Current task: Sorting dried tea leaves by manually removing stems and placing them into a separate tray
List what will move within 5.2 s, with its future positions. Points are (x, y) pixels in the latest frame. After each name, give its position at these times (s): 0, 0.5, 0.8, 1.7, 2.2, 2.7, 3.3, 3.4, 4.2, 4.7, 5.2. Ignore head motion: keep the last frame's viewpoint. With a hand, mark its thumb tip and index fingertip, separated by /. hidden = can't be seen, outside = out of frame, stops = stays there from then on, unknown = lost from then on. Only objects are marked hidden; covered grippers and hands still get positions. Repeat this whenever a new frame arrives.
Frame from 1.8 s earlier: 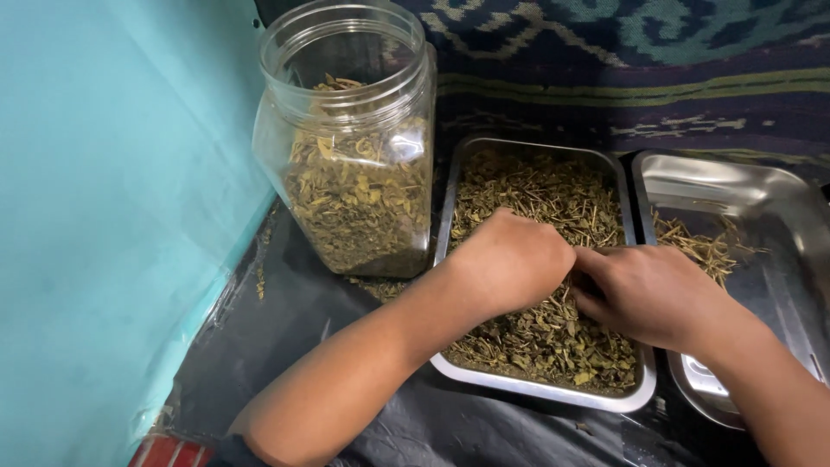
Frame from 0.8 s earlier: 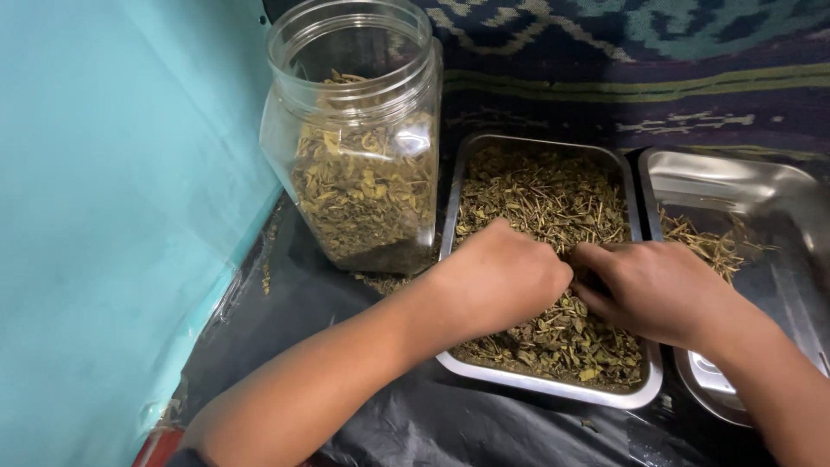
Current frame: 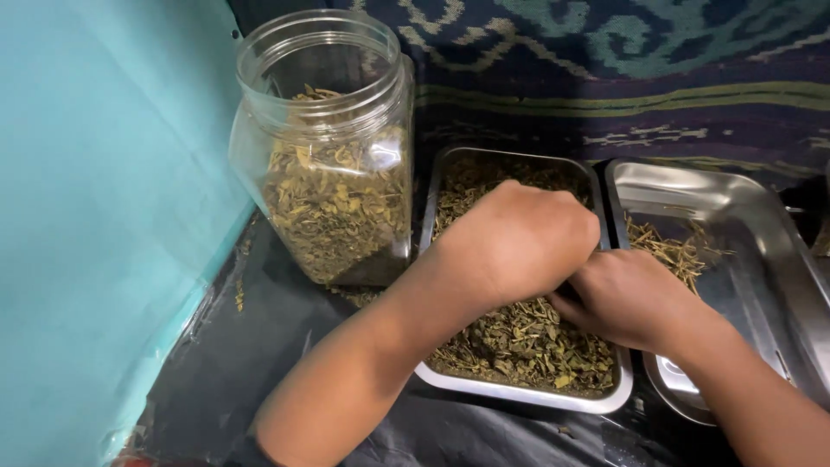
left hand: (555, 244)/(560, 258) (539, 239)/(544, 255) (540, 241)/(548, 256) (575, 258)/(574, 262) (578, 255)/(577, 261) (592, 261)/(591, 254) (580, 249)/(576, 253) (573, 247)/(572, 254) (563, 251)/(564, 264) stops
right hand: (551, 296)/(580, 288) (553, 295)/(569, 285) (552, 296)/(571, 283) (558, 286)/(568, 286) (565, 280)/(575, 284) (563, 280)/(573, 276) (558, 281)/(565, 280) (556, 282)/(567, 284) (557, 279)/(574, 283) (553, 288)/(575, 289) (549, 288)/(571, 289)

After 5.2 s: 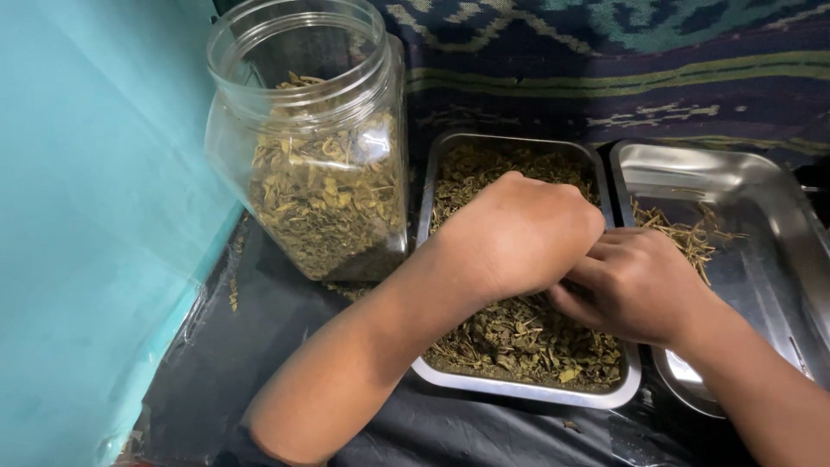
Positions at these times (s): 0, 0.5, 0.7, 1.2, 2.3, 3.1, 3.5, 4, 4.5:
left hand: (558, 241)/(562, 256) (556, 248)/(559, 258) (556, 246)/(560, 256) (552, 251)/(559, 258) (549, 257)/(557, 260) (553, 259)/(559, 261) (540, 251)/(533, 269) (515, 258)/(510, 279) (516, 247)/(519, 260)
right hand: (550, 281)/(573, 281) (551, 281)/(575, 283) (549, 281)/(576, 285) (547, 285)/(572, 287) (550, 288)/(570, 285) (552, 288)/(573, 285) (548, 291)/(566, 290) (545, 291)/(554, 288) (555, 289)/(549, 280)

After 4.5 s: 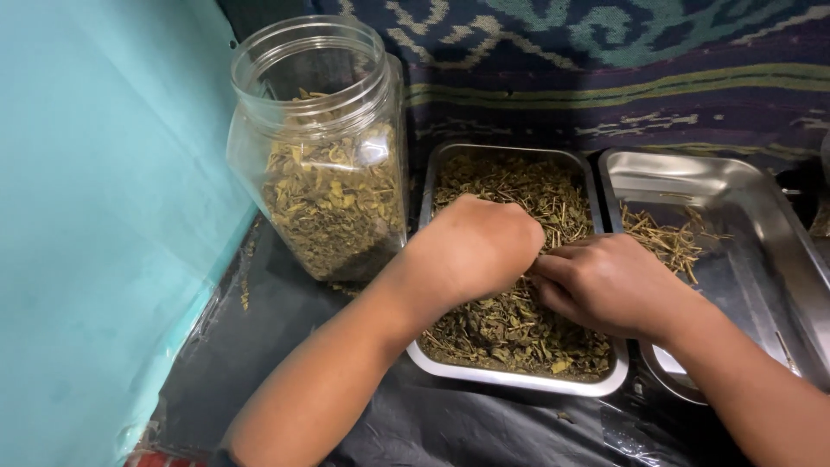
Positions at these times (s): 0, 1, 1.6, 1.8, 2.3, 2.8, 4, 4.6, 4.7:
small bunch of dried tea stems: (541, 254) hidden hidden hidden hidden hidden (585, 272) hidden hidden
left hand: (509, 245)/(512, 258) (507, 275)/(501, 268) (510, 273)/(503, 263) (505, 272)/(501, 262) (510, 275)/(506, 267) (505, 256)/(501, 272) (513, 288)/(506, 268) (505, 272)/(503, 269) (500, 256)/(498, 274)
right hand: (547, 285)/(542, 277) (543, 289)/(554, 289) (541, 292)/(543, 288) (544, 289)/(540, 287) (531, 301)/(538, 291) (534, 295)/(533, 278) (597, 273)/(628, 285) (562, 315)/(575, 311) (548, 321)/(562, 311)

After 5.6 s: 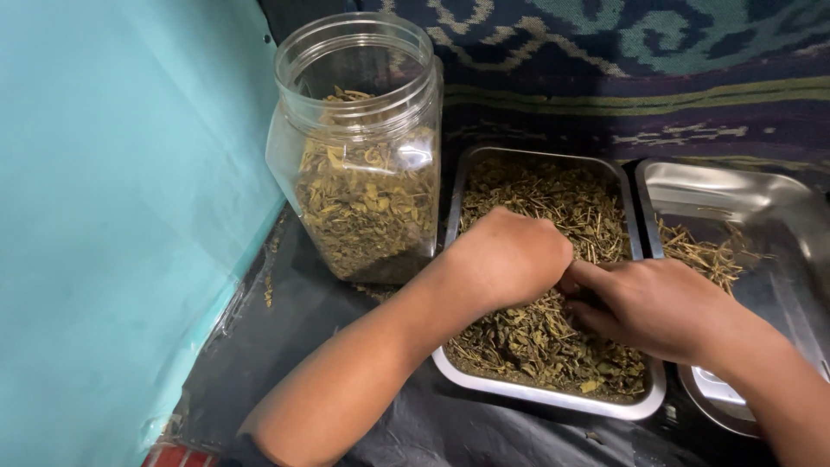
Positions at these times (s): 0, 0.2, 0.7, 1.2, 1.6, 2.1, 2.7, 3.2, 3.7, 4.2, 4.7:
left hand: (537, 259)/(536, 277) (539, 257)/(538, 277) (551, 265)/(557, 274) (558, 255)/(553, 268) (570, 264)/(569, 273) (578, 279)/(567, 286) (572, 303)/(563, 291) (569, 321)/(558, 289) stops
right hand: (576, 314)/(570, 280) (578, 314)/(576, 289) (577, 294)/(582, 285) (577, 289)/(591, 281) (582, 292)/(596, 284) (577, 298)/(592, 297) (575, 305)/(597, 299) (571, 306)/(591, 296) stops

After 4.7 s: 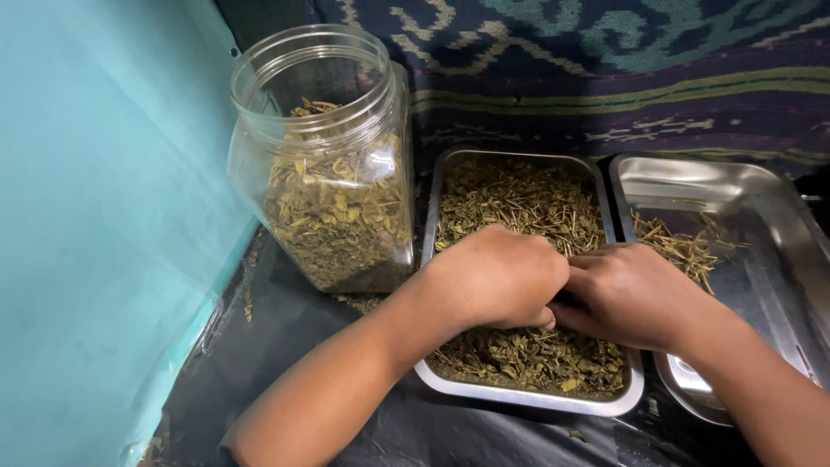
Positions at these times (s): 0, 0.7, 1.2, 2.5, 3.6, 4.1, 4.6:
left hand: (551, 323)/(537, 290) (555, 320)/(532, 291) (555, 323)/(534, 292) (562, 316)/(538, 294) (523, 296)/(512, 313) (514, 286)/(505, 302) (517, 289)/(506, 300)

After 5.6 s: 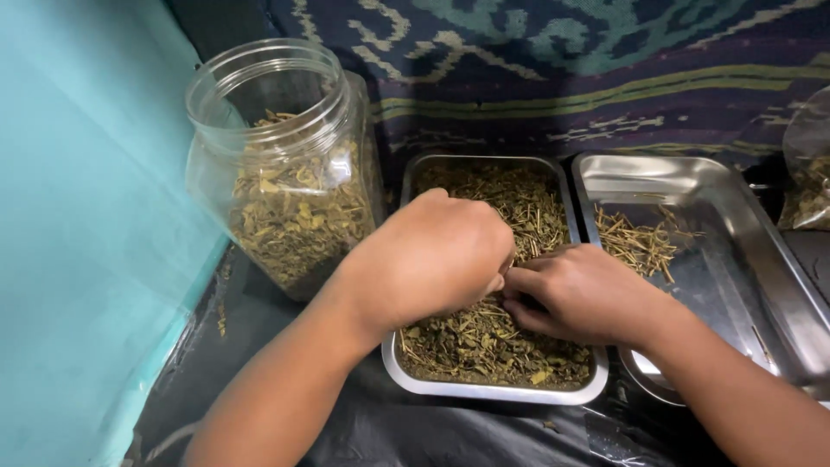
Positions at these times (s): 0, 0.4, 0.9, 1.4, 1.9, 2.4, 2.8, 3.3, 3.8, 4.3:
left hand: (497, 271)/(482, 276) (491, 277)/(480, 275) (495, 280)/(483, 272) (495, 281)/(486, 270) (496, 293)/(473, 274) (499, 290)/(475, 273) (495, 289)/(455, 279) (498, 291)/(475, 272) (499, 295)/(477, 275) (497, 288)/(474, 273)

